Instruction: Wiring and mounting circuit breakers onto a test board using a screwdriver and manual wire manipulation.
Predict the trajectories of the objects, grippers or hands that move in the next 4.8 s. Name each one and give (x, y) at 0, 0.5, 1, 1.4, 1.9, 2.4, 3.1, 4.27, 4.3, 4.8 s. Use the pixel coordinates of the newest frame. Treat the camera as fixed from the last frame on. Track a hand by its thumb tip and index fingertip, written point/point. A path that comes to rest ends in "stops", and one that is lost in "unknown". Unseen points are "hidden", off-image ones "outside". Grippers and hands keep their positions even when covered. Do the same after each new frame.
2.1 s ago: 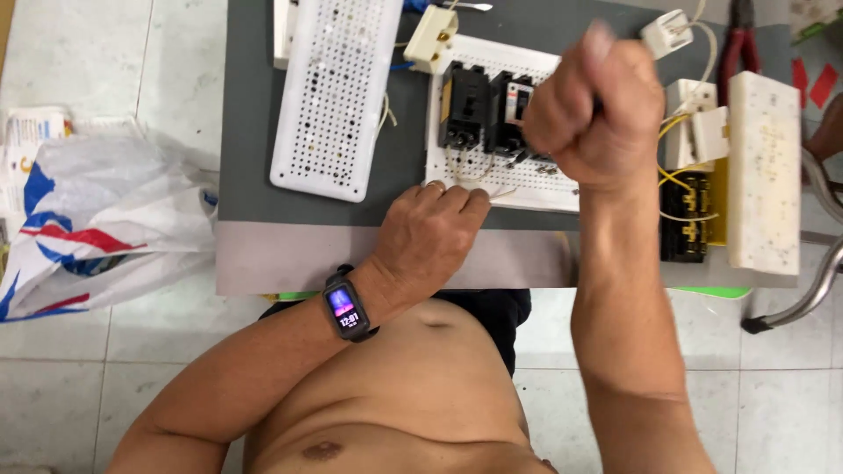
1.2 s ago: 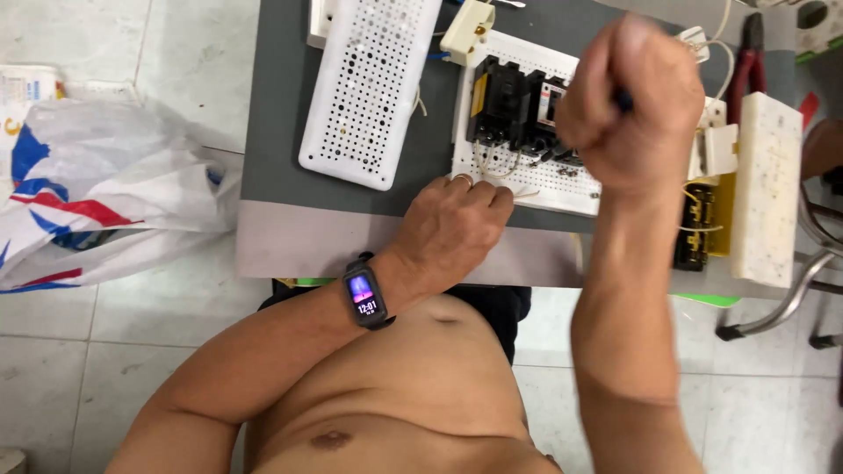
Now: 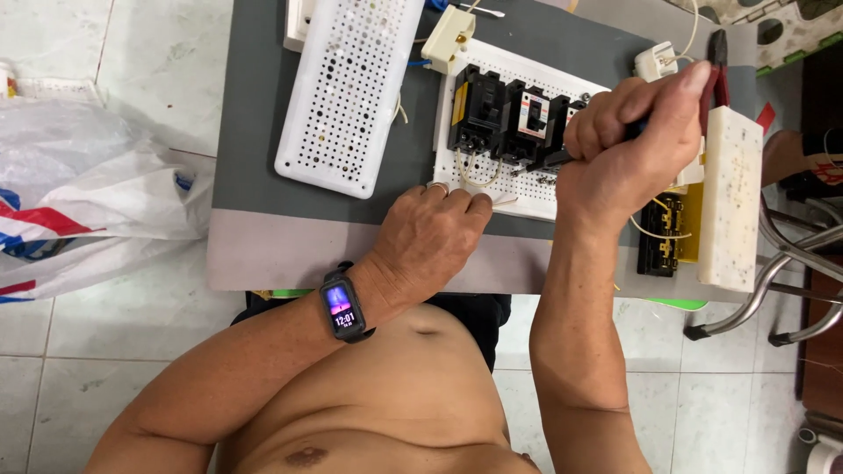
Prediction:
black screwdriver with blue cap: (580, 150) (592, 114) (603, 104) (607, 104) (584, 130) (576, 136) (583, 137) (608, 163) (618, 162) (653, 149)
right hand: (700, 82)/(634, 123) (612, 60)/(580, 121) (638, 44)/(597, 106) (622, 52)/(595, 106) (588, 74)/(611, 72) (582, 98)/(594, 101) (559, 129)/(577, 115) (608, 147)/(615, 114) (617, 147)/(625, 111) (665, 129)/(682, 100)

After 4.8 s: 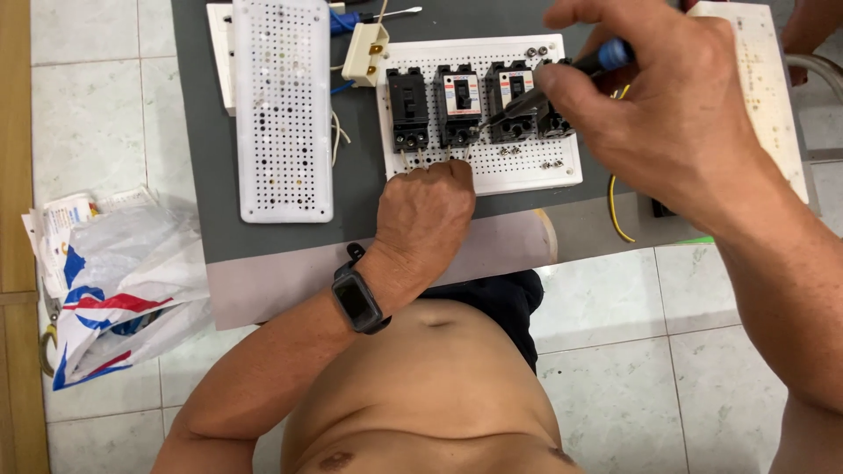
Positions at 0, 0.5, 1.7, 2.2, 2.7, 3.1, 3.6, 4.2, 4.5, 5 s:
black screwdriver with blue cap: (547, 90) (539, 87) (532, 102) (593, 91) (558, 103) (540, 108) (507, 88) (516, 91) (523, 86) (538, 87)
left hand: (422, 194)/(448, 200) (423, 195)/(445, 199) (430, 191)/(449, 198) (438, 189)/(451, 198) (429, 195)/(449, 196) (429, 194)/(449, 197) (429, 194)/(450, 197) (430, 187)/(447, 194) (454, 168)/(460, 189) (452, 164)/(454, 194)
right hand: (552, 65)/(552, 31) (530, 70)/(529, 29) (541, 82)/(544, 39) (610, 55)/(608, 33) (569, 76)/(569, 47) (550, 87)/(544, 53) (513, 77)/(474, 29) (519, 90)/(470, 48) (508, 92)/(472, 57) (520, 89)/(506, 49)

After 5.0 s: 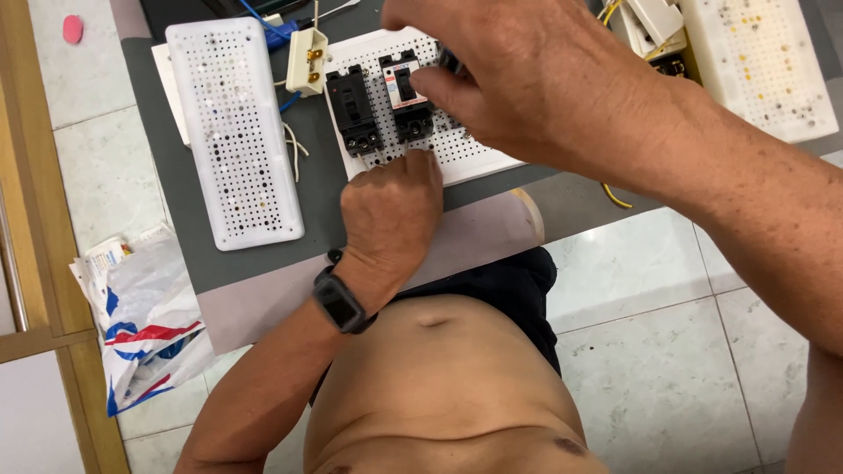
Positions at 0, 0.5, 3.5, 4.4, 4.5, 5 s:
black screwdriver with blue cap: (448, 63) (439, 66) (405, 68) (398, 54) (400, 63) (411, 60)
left hand: (412, 156)/(418, 188) (421, 152)/(416, 187) (399, 150)/(398, 166) (393, 148)/(402, 167) (386, 145)/(397, 165) (367, 149)/(348, 181)
right hand: (430, 70)/(399, 29) (433, 74)/(383, 39) (494, 26)/(503, 35) (490, 11)/(463, 38) (493, 4)/(470, 33) (431, 105)/(420, 15)

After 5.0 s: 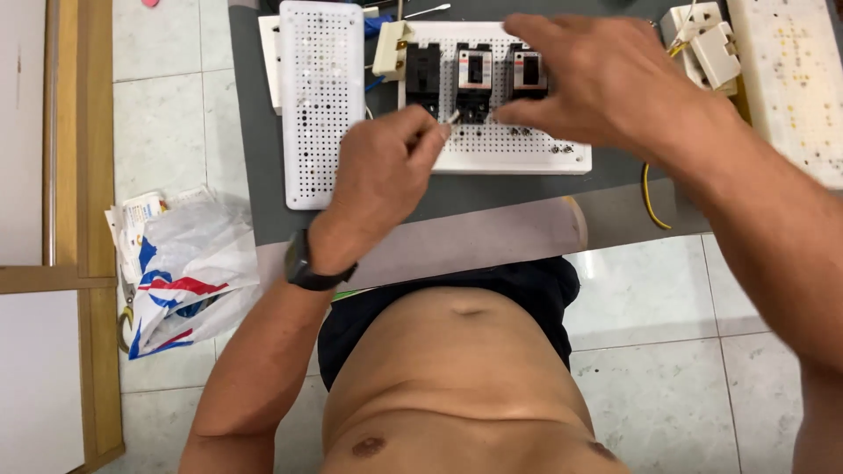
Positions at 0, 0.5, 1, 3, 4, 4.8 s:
black screwdriver with blue cap: (504, 61) (509, 61) (500, 17) hidden (561, 236) (564, 248)
white perforated board with circuit breakers: (494, 99) (504, 119) (506, 107) (501, 100) (493, 114) (493, 114)
short white wire: (448, 121) (428, 87) (441, 52) (440, 27) (465, 191) (470, 196)
left hand: (448, 133)/(426, 159) (426, 65)/(403, 115) (443, 13)/(428, 64) (425, 79)/(422, 112) (459, 181)/(443, 193) (451, 185)/(446, 201)
right hand: (509, 104)/(514, 25) (500, 105)/(459, 52) (492, 44)/(450, 30) (447, 68)/(456, 60) (468, 198)/(503, 228) (488, 203)/(494, 226)

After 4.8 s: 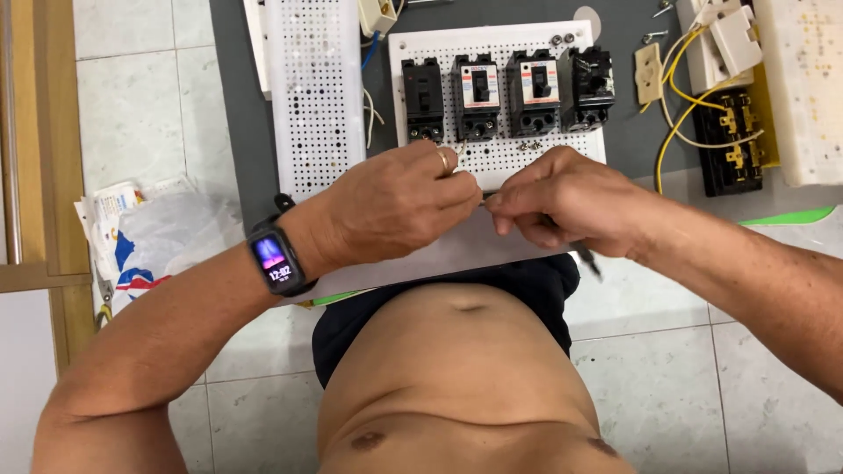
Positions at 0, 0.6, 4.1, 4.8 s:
black screwdriver with blue cap: (580, 250) (679, 135) hidden hidden
short white wire: (479, 194) (472, 173) hidden hidden
left hand: (461, 183)/(454, 199) (468, 176)/(444, 199) (487, 148)/(480, 181) (475, 154)/(480, 175)
right hand: (497, 201)/(504, 225) (617, 99)/(606, 116) (561, 57)/(524, 37) unknown

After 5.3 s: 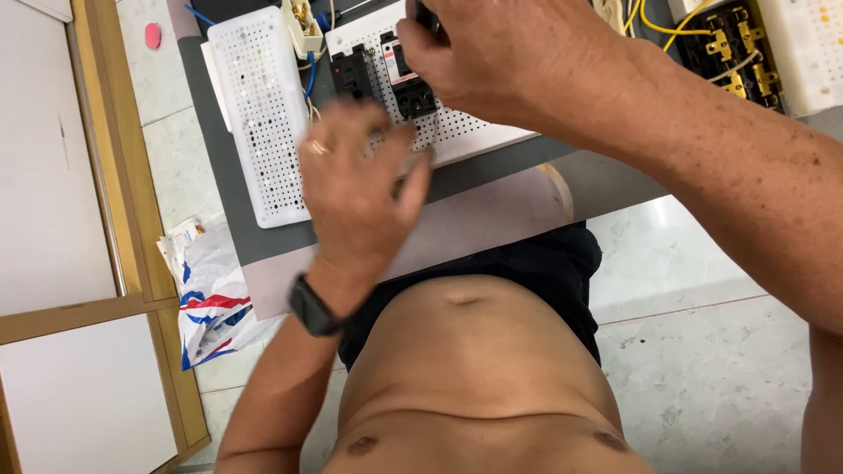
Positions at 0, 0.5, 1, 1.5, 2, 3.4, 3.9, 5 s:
black screwdriver with blue cap: (421, 16) (447, 94) (465, 151) (541, 176) (474, 158) hidden (573, 113) hidden
blue-handled screwdriver: hidden (322, 16) (322, 16) (322, 16) hidden (571, 99) (566, 175) (501, 146)
white perforated board with circuit breakers: (428, 87) (438, 77) (428, 84) (431, 91) (420, 98) (416, 117) (451, 91) (460, 86)
short white wire: hidden (408, 141) (404, 151) (393, 157) (374, 154) (416, 171) stops
left hand: (423, 139)/(406, 121) (413, 108)/(404, 18) (413, 112)/(396, 44) (402, 113)/(411, 54) (389, 110)/(391, 46) outside/(476, 4) (423, 141)/(423, 37) (403, 105)/(402, 10)
right hand: (428, 6)/(462, 34) (441, 120)/(430, 100) (421, 149)/(437, 151) (431, 142)/(423, 154) (417, 142)/(407, 137) (571, 154)/(643, 64) (563, 178)/(585, 169) (489, 159)/(520, 140)

